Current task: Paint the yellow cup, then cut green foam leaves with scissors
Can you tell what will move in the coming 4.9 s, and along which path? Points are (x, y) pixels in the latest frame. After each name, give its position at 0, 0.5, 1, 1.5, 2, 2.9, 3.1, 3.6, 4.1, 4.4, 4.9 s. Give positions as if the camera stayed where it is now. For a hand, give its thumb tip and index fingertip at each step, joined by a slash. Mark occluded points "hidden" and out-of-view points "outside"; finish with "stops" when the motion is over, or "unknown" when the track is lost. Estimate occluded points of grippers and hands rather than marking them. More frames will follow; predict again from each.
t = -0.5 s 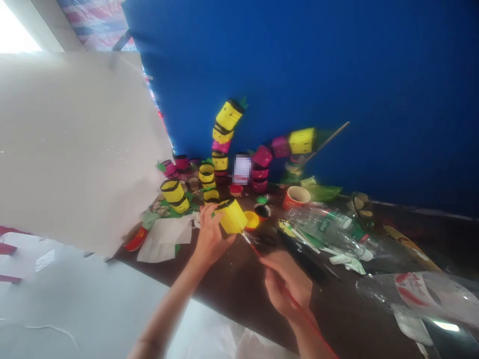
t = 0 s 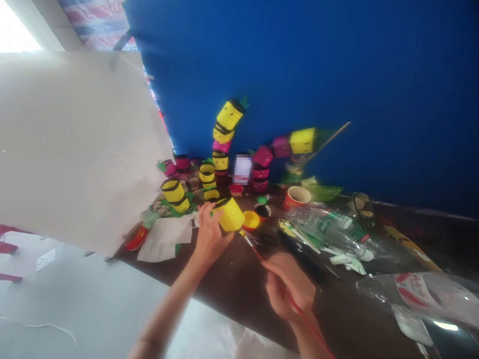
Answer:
long red paintbrush: (288, 296) (277, 297) (304, 295) (306, 296) (308, 261) (297, 244) (296, 243) (305, 257) (303, 285) (306, 289) (306, 292)
left hand: (230, 227)/(223, 211) (230, 228)/(222, 210) (232, 230)/(215, 210) (233, 232)/(218, 214) (223, 229)/(208, 214) (222, 228)/(207, 213) (221, 228)/(207, 212) (225, 229)/(211, 213) (227, 230)/(213, 214) (228, 230)/(214, 215) (229, 232)/(215, 218)
right hand: (270, 269)/(261, 267) (262, 273)/(254, 269) (279, 266)/(270, 262) (282, 267)/(272, 264) (275, 236)/(270, 234) (263, 228)/(260, 229) (265, 226)/(261, 228) (282, 242)/(277, 238) (274, 259)/(266, 257) stops

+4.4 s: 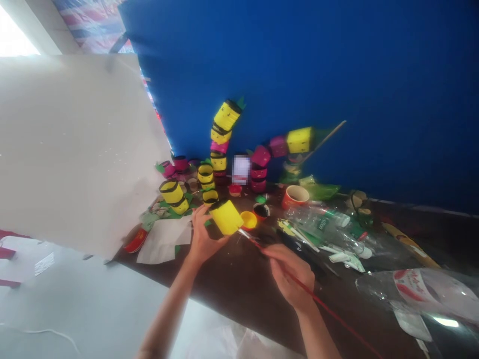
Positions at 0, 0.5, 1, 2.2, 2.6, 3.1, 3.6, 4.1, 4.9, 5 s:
yellow painted cup with black rim: (228, 217) (228, 219) (230, 220) (230, 221) (230, 220) (231, 220) (229, 219) (228, 220) (219, 212) (216, 212)
long red paintbrush: (305, 288) (304, 291) (305, 293) (311, 293) (308, 296) (306, 293) (316, 287) (318, 286) (333, 289) (333, 291)
left hand: (227, 231)/(213, 216) (228, 232)/(214, 218) (229, 234)/(216, 221) (229, 234)/(215, 220) (230, 233)/(215, 220) (229, 233)/(215, 218) (228, 233)/(213, 219) (228, 234)/(213, 220) (212, 223)/(198, 208) (208, 219)/(198, 208)
right hand: (274, 260)/(266, 258) (274, 260)/(265, 259) (275, 262)/(268, 262) (284, 263)/(275, 261) (280, 268)/(272, 267) (283, 267)/(274, 268) (288, 259)/(278, 258) (291, 258)/(281, 256) (299, 259)/(291, 257) (300, 261)/(292, 259)

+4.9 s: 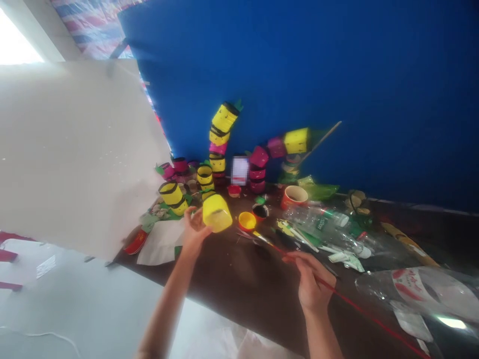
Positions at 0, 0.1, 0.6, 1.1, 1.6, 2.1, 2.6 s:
yellow painted cup with black rim: (217, 212) (214, 212) (226, 205) (237, 197) (241, 200) (238, 200) (236, 200)
long red paintbrush: (329, 288) (330, 290) (335, 311) (340, 314) (344, 315) (340, 313) (335, 309)
left hand: (211, 223)/(197, 209) (206, 220)/(197, 209) (228, 215)/(220, 198) (235, 210)/(238, 197) (235, 207)/(247, 201) (234, 209)/(244, 204) (232, 214)/(242, 206)
right hand: (297, 258)/(289, 256) (297, 260)/(290, 258) (317, 284)/(306, 280) (321, 289)/(311, 285) (327, 293)/(316, 289) (322, 290)/(313, 286) (320, 289)/(310, 286)

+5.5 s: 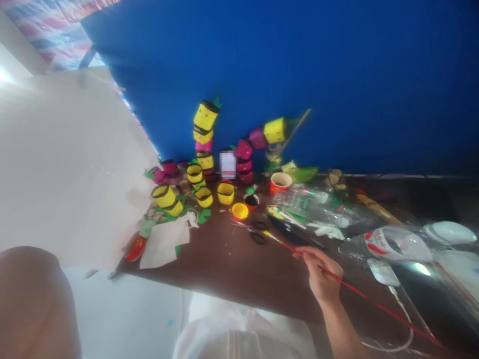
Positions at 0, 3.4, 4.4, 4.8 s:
long red paintbrush: (329, 274) (272, 210) stops
right hand: (303, 250)/(296, 251) (268, 227)/(267, 225) (257, 232)/(255, 231) (259, 234)/(255, 232)

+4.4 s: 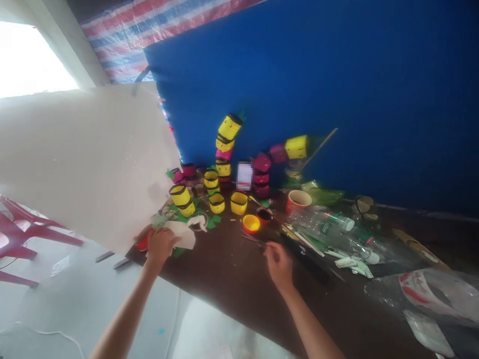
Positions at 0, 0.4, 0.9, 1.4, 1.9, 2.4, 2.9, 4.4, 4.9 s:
black-handled scissors: (259, 242) (259, 242) (259, 242) (259, 242) (259, 242) (255, 241) (226, 230) (217, 219) (217, 219)
clear packet of red and green sheets: hidden hidden hidden hidden (310, 239) (330, 245) (285, 237) (229, 221) (238, 227)
left hand: (178, 234)/(173, 238) (194, 234)/(198, 231) (198, 240)/(191, 222) (211, 257)/(213, 243) (219, 259)/(225, 252) (272, 264)/(279, 253) (230, 243)/(238, 241) (221, 220)/(226, 218) (230, 225)/(232, 223)
right hand: (267, 247)/(265, 246) (268, 249)/(265, 247) (323, 237)/(318, 229) (317, 237)/(317, 241) (326, 245)/(322, 242) (346, 241)/(341, 236) (303, 244)/(303, 235) (283, 254)/(279, 251) (255, 265)/(252, 253)

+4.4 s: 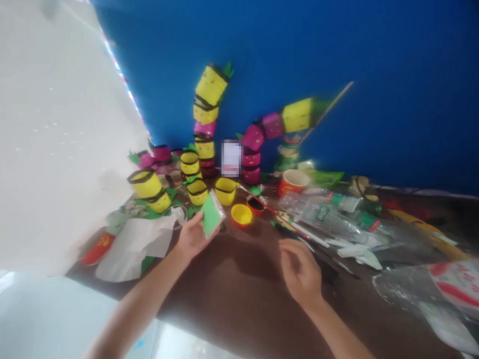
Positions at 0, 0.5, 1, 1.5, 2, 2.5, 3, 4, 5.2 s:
clear packet of red and green sheets: (213, 214) (226, 221) (223, 218) (223, 219) (221, 217) (217, 215) (230, 224) (244, 251) (251, 259)
left hand: (203, 214)/(209, 210) (214, 218)/(217, 217) (212, 215)/(216, 214) (212, 217)/(214, 215) (211, 216)/(214, 213) (207, 213)/(210, 211) (217, 220)/(220, 220) (241, 253)/(244, 245) (244, 258)/(245, 248)
right hand: (286, 252)/(279, 249) (248, 268)/(244, 252) (238, 271)/(237, 251) (227, 293)/(221, 265) (222, 294)/(214, 265) (260, 254)/(257, 251) (267, 250)/(262, 262) (263, 265)/(261, 244) (261, 254)/(264, 261)

